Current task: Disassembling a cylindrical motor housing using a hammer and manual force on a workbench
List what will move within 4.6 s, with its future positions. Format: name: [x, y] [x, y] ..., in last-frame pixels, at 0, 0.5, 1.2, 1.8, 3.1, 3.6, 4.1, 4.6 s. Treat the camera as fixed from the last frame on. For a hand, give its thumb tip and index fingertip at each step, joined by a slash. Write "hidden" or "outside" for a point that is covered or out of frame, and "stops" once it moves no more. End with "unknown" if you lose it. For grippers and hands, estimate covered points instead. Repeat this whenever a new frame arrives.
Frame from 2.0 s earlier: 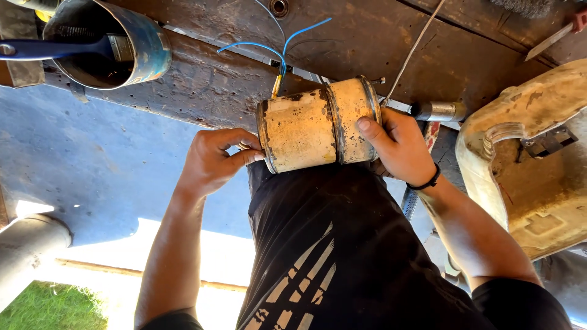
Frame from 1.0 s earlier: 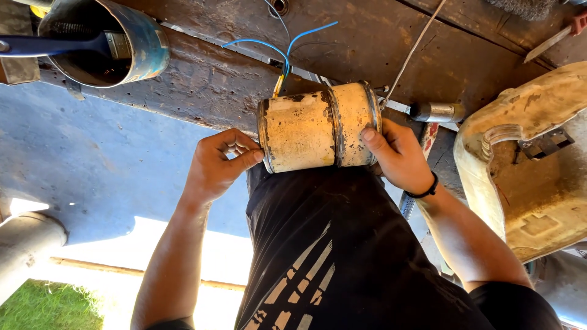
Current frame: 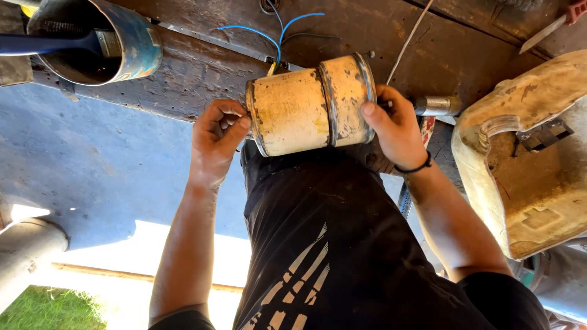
yellow cylindrical motor housing with wires: [310, 105] [310, 102] [309, 102] [311, 104] [304, 86] [313, 106] [318, 107] [316, 111]
left hand: [247, 118]/[243, 114] [248, 118]/[242, 114] [249, 121]/[242, 116] [253, 126]/[246, 121] [264, 102]/[239, 92] [279, 128]/[243, 100] [290, 143]/[255, 67] [283, 120]/[280, 66]
right hand: [363, 107]/[362, 105] [367, 92]/[364, 94] [367, 87]/[362, 87] [373, 95]/[368, 92] [363, 36]/[357, 50] [380, 103]/[367, 105] [386, 118]/[371, 120] [384, 97]/[356, 98]

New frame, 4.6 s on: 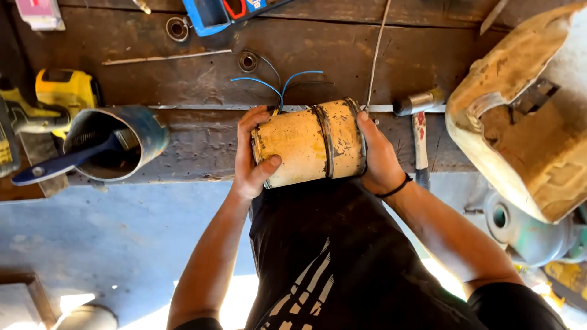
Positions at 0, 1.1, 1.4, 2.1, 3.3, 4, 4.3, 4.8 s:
yellow cylindrical motor housing with wires: [308, 143] [290, 145] [291, 148] [293, 141] [273, 149] [246, 161] stops
left hand: [281, 160]/[266, 115] [247, 140]/[262, 110] [241, 135]/[260, 107] [290, 164]/[273, 106] [268, 174]/[252, 121] [193, 168]/[211, 123] [193, 160]/[210, 121] [191, 161]/[211, 123]
right hand: [364, 113]/[341, 120] [344, 149]/[337, 161] [343, 177]/[341, 176] [346, 175]/[342, 179] [304, 198]/[307, 191] [291, 193]/[286, 180] [298, 181]/[297, 147] [298, 186]/[300, 171]

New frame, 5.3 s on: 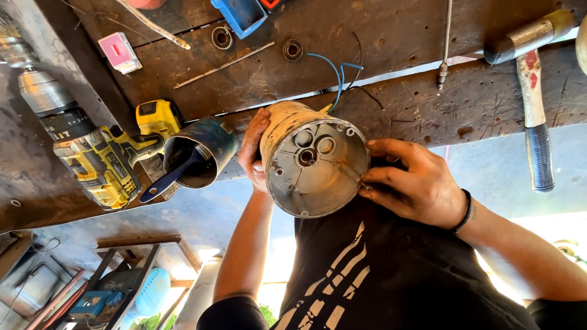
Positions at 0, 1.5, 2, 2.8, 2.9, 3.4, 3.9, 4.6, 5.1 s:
yellow cylindrical motor housing with wires: [308, 158] [341, 141] [346, 140] [343, 141] [334, 143] [308, 149] [316, 150] [319, 156] [334, 148]
left hand: [256, 170]/[269, 124] [309, 146]/[303, 122] [305, 144]/[299, 122] [306, 149]/[303, 126] [295, 152]/[296, 128] [294, 197]/[283, 122] [282, 198]/[279, 125] [312, 207]/[286, 142] [323, 196]/[295, 134]
right hand: [364, 186]/[365, 176] [389, 139]/[394, 142] [393, 150]/[400, 130] [399, 138]/[403, 128] [382, 146]/[386, 133] [331, 161]/[331, 145] [320, 158]/[317, 141] [364, 179]/[359, 154] [380, 164]/[374, 141]

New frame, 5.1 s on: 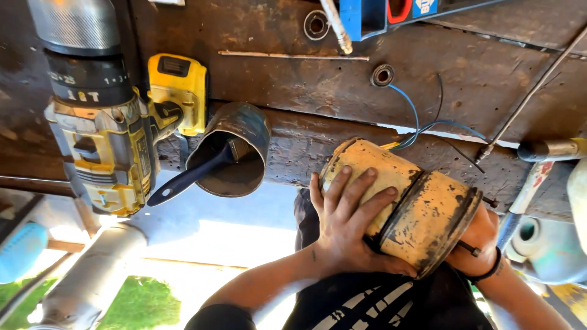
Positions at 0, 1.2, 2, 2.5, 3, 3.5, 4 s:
yellow cylindrical motor housing with wires: [398, 205] [398, 206] [404, 207] [417, 202] [429, 206] [434, 209] [440, 212]
left hand: [415, 276]/[392, 193] [422, 268]/[398, 201] [394, 243]/[446, 198] [426, 245]/[479, 198] [491, 216]/[513, 187] [487, 211]/[510, 187] [494, 215]/[518, 191]
right hand: [418, 225]/[422, 202] [431, 230]/[438, 202] [429, 228]/[428, 203] [437, 220]/[438, 190] [433, 220]/[438, 208] [446, 215]/[445, 208] [472, 235]/[450, 217]

